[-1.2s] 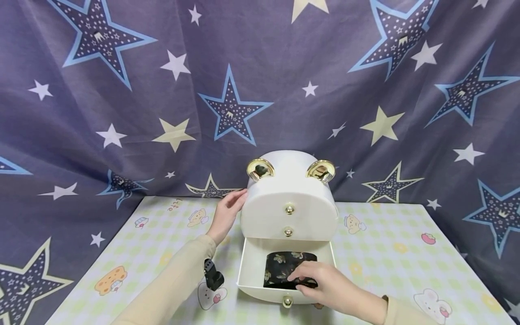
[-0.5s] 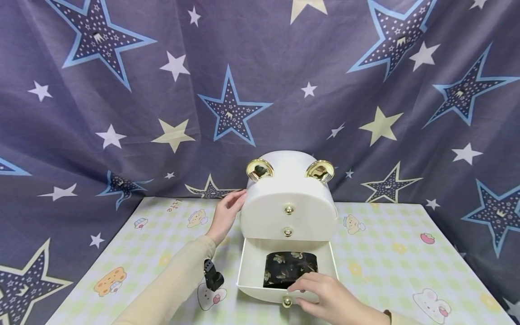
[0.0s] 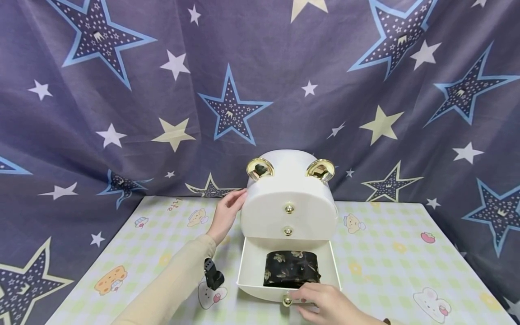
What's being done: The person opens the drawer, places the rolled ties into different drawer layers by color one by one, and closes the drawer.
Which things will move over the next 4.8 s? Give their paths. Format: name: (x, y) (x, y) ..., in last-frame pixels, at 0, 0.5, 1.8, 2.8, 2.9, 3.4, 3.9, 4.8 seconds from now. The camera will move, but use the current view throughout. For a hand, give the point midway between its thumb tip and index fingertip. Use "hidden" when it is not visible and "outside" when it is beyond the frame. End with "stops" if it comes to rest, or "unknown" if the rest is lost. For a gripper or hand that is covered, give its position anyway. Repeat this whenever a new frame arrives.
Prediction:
white drawer with gold knob: (287, 277) (287, 277) (287, 277) (288, 270) (288, 269) (288, 267) (288, 262) (286, 252)
right hand: (284, 301) (282, 305) (279, 301) (277, 291) (278, 290) (279, 284) (279, 276) (277, 260)

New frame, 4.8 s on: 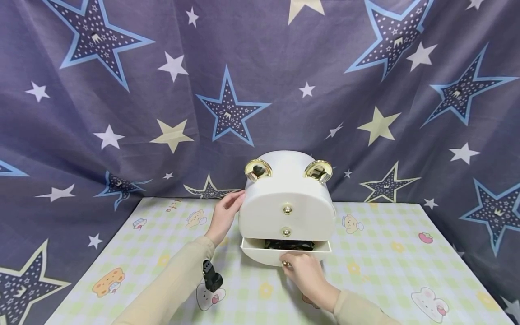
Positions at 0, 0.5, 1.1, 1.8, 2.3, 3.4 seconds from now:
right hand: (276, 261) (276, 256) (275, 252) stops

